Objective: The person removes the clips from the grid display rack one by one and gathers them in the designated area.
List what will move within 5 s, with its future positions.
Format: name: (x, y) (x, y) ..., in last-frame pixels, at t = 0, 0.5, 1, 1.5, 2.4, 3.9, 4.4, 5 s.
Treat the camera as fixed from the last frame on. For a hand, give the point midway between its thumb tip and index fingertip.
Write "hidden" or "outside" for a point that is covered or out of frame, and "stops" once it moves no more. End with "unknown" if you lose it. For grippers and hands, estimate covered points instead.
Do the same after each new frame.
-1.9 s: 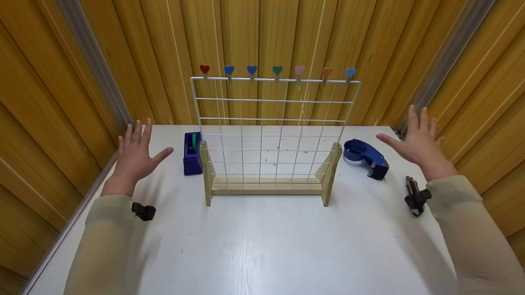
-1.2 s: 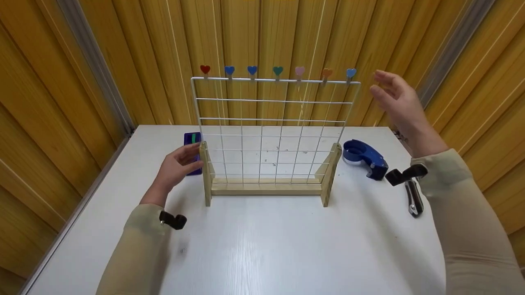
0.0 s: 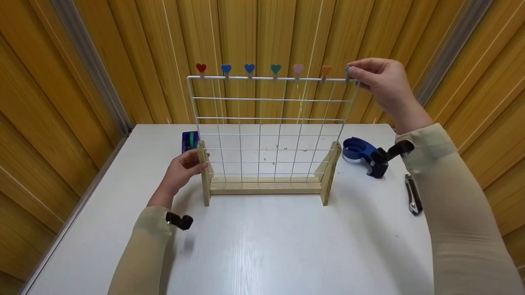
light blue heart clip: (349, 72) (349, 72) (352, 69) (363, 68) (298, 166) (278, 220) stops
right hand: (352, 72) (352, 72) (357, 66) (371, 65) (302, 166) (280, 221) (283, 218) (301, 181)

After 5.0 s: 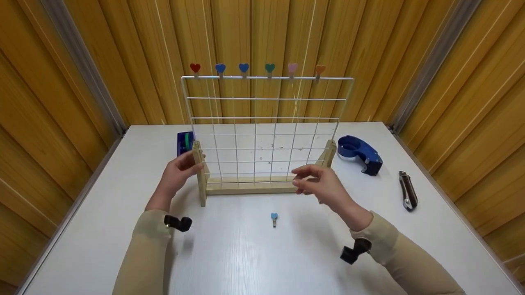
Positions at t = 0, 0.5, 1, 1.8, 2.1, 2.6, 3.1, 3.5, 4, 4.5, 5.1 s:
orange heart clip: (320, 70) (320, 70) (320, 70) (317, 70) (318, 72) (321, 70) (323, 76) (314, 93) (307, 126) (298, 165) (293, 203)
right hand: (297, 180) (326, 118) (337, 63) (322, 71) (322, 70) (327, 66) (325, 69) (317, 91) (311, 126) (300, 167) (295, 204)

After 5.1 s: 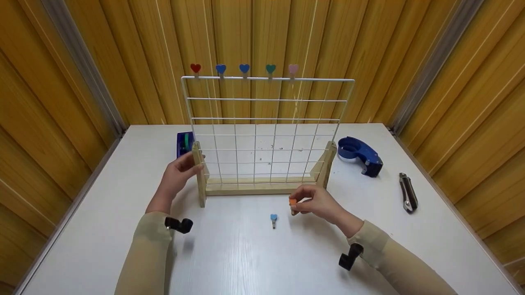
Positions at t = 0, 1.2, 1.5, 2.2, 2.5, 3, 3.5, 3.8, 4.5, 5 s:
orange heart clip: (293, 205) (289, 219) stops
right hand: (295, 206) (291, 220) (292, 218) (306, 178) (314, 148) (315, 90) (296, 69) (296, 72) (299, 73) (303, 65)

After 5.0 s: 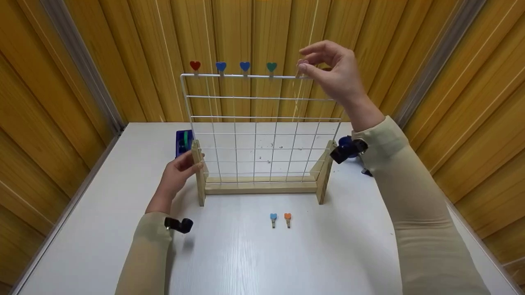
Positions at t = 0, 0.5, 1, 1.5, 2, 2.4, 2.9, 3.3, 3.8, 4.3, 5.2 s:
pink heart clip: (301, 68) (305, 89) (308, 129) (310, 163) (308, 194) (304, 213) (302, 219) stops
right hand: (305, 63) (309, 85) (312, 128) (313, 162) (309, 192) (305, 212) (305, 219) (304, 220) (306, 211) (310, 182) (299, 92)

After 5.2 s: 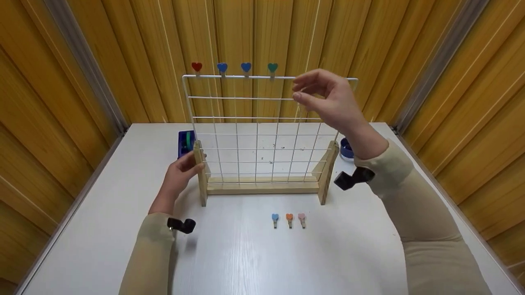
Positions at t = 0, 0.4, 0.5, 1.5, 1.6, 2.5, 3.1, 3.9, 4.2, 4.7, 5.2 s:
green heart clip: (273, 70) (273, 70) (273, 70) (273, 74) (275, 72) (292, 95) (305, 145) (319, 193) (316, 207) (315, 217) (315, 217)
right hand: (299, 92) (282, 66) (278, 66) (276, 77) (278, 73) (295, 93) (309, 146) (321, 193) (318, 208) (318, 218) (318, 216)

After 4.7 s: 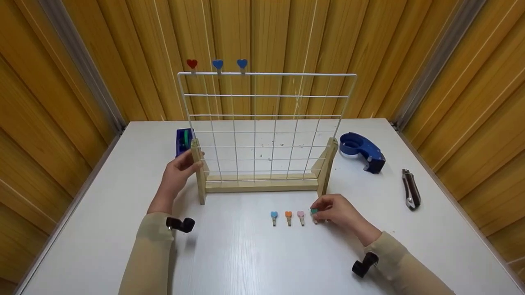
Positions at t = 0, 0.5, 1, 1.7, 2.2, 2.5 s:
right hand: (317, 215) (317, 214) (319, 207) (306, 176) (289, 128) (275, 88)

